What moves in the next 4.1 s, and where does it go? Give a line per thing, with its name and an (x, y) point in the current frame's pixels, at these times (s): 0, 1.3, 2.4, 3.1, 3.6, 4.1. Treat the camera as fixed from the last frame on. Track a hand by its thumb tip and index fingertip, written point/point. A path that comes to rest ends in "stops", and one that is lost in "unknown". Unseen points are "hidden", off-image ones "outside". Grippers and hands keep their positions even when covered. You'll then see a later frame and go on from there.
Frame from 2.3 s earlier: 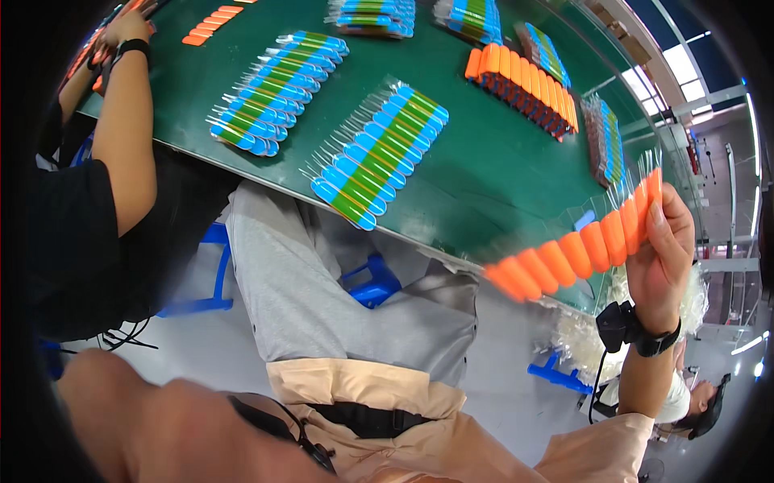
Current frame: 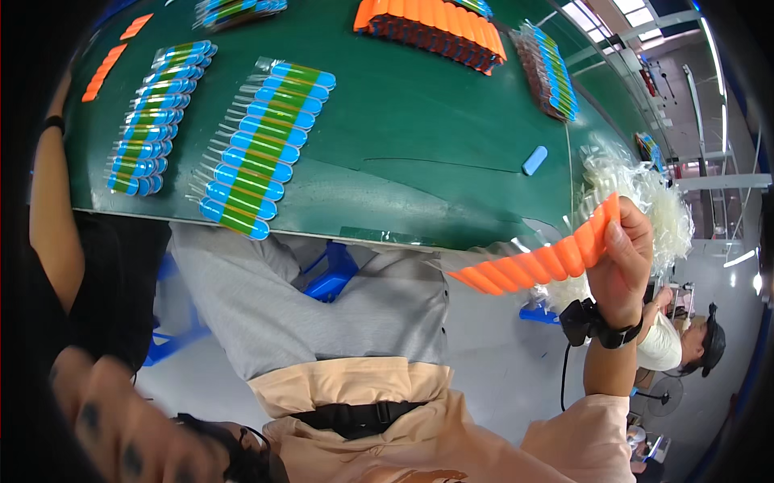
strip of orange pieces with blue-green backing: (550, 262) (455, 165) (457, 160) (454, 163) stops
small light-blue scraper: (535, 159) (535, 159) (524, 146) hidden hidden hidden
right hand: (615, 224)/(591, 213) (557, 183)/(537, 151) (529, 155)/(522, 139) (488, 149)/(489, 140) (438, 136)/(442, 127) (416, 136)/(415, 121)

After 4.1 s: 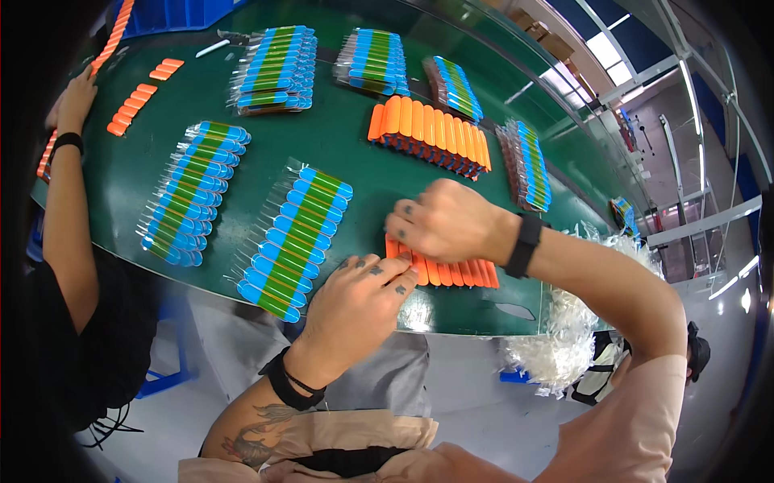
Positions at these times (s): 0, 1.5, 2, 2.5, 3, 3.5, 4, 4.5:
strip of orange pieces with blue-green backing: (441, 266) (446, 230) (447, 231) (447, 221) (449, 219) (447, 215) (446, 222) (441, 215)
left hand: (395, 294)/(409, 272) (400, 261)/(396, 207) (408, 269)/(399, 217) (409, 272)/(402, 235) (413, 279)/(407, 249) (411, 280)/(406, 250) (409, 279)/(403, 250) (409, 285)/(410, 238)
right hand: (412, 237)/(412, 225) (406, 220)/(403, 207) (406, 222)/(424, 219) (422, 230)/(438, 222) (436, 228)/(460, 225) (449, 211)/(474, 228) (441, 208)/(466, 208) (455, 248)/(458, 218)

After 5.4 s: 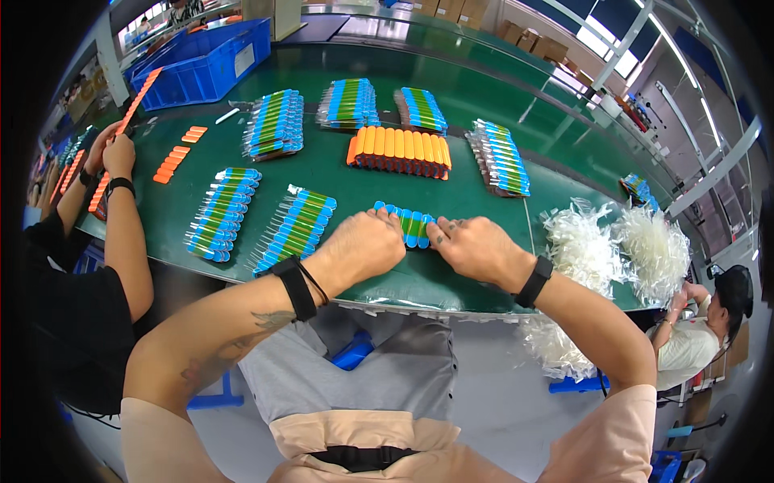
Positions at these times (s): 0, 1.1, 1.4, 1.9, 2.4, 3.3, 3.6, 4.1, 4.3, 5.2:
strip of orange pieces with blue-green backing: (415, 227) (393, 392) (395, 342) (398, 272) (399, 156) (396, 145) (390, 146) (397, 147) stops
clear plastic film strip: hidden (415, 238) (415, 238) (415, 238) (415, 238) (415, 238) (415, 238) (394, 239) (381, 237) (412, 240)
left hand: (383, 238)/(387, 215) (348, 400)/(336, 398) (351, 344)/(357, 350) (336, 275)/(346, 263) (350, 155)/(350, 138) (368, 179)/(371, 140) (359, 179)/(361, 147) (409, 295)/(399, 291) (409, 292)/(400, 289) (406, 287)/(400, 283)
right hand: (443, 244)/(437, 227) (438, 380)/(434, 371) (445, 304)/(444, 309) (460, 258)/(453, 255) (453, 150)/(451, 152) (423, 168)/(425, 146) (420, 168)/(425, 145) (395, 254)/(395, 224) (392, 253)/(394, 240) (371, 236)/(386, 219)

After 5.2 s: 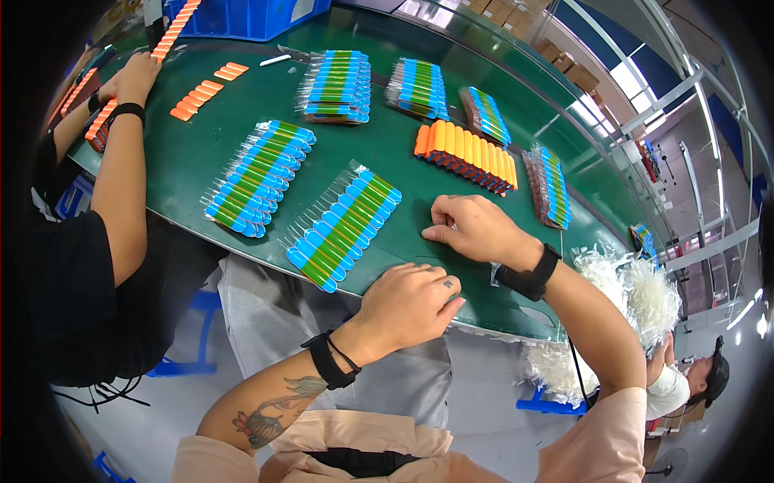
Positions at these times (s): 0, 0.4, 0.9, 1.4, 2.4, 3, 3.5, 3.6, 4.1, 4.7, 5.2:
strip of orange pieces with blue-green backing: (346, 227) (346, 227) (346, 227) (346, 227) (346, 227) (342, 218) (420, 147) (458, 116) (434, 230) (479, 250) (473, 258)
clear plastic film strip: (466, 251) (471, 255) (652, 216) hidden hidden hidden hidden hidden hidden hidden hidden
left hand: (458, 301)/(450, 295) (456, 296)/(447, 290) (461, 301)/(453, 293) (442, 299)/(441, 291) (381, 371)/(384, 363) (353, 326)/(334, 276) (347, 325)/(343, 275) (348, 325)/(343, 276) (398, 313)/(372, 258) (431, 259)/(446, 227) (432, 270)/(433, 242)
right hand: (425, 237)/(441, 222) (439, 223)/(459, 223) (676, 190)/(666, 201) (630, 318)/(631, 319) (339, 293)/(323, 247) (350, 284)/(333, 251) (456, 121)/(440, 126) (519, 98)/(501, 99) (543, 191)/(509, 187) (521, 270)/(514, 247) (546, 277)/(542, 256)

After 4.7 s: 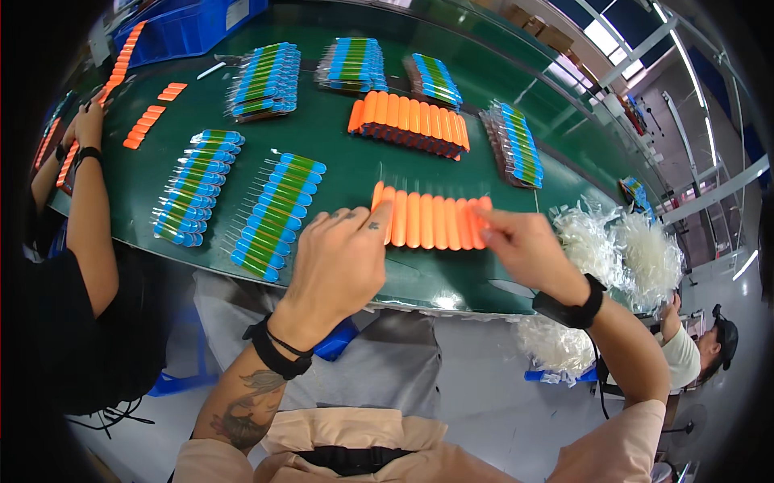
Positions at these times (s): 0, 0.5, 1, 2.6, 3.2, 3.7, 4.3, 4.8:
strip of orange pieces with blue-green backing: (431, 222) (424, 232) (420, 230) (424, 228) (429, 227) (428, 227) (429, 196) (430, 202)
small light-blue scraper: (505, 238) (506, 238) (506, 259) hidden hidden hidden hidden hidden
left hand: (373, 240)/(385, 201) (380, 251)/(378, 221) (384, 259)/(380, 232) (380, 253)/(383, 224) (381, 253)/(382, 220) (384, 267)/(380, 241) (384, 255)/(384, 239) (390, 259)/(386, 246)
right hand: (486, 238)/(475, 213) (521, 242)/(514, 219) (517, 263)/(510, 243) (456, 215)/(474, 213) (449, 210)/(466, 210) (488, 229)/(513, 226) (401, 195)/(397, 187) (384, 195)/(393, 189)

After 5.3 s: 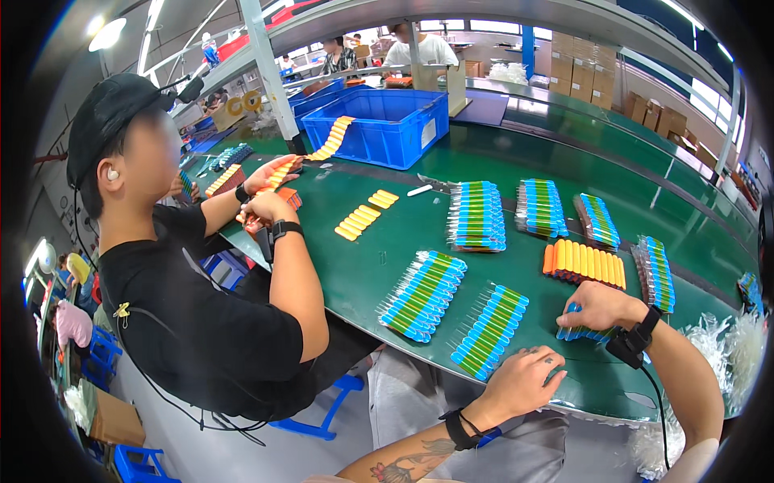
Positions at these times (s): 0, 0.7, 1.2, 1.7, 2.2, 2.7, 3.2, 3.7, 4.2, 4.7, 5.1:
right hand: (562, 323)/(572, 322) (567, 326)/(589, 318) (576, 335)/(591, 329) (574, 326)/(595, 326) (581, 331)/(605, 327) (589, 325)/(613, 331) (593, 313)/(618, 331) (589, 333)/(610, 331) (600, 347)/(606, 319) (602, 338)/(610, 330) (599, 346)/(608, 340)

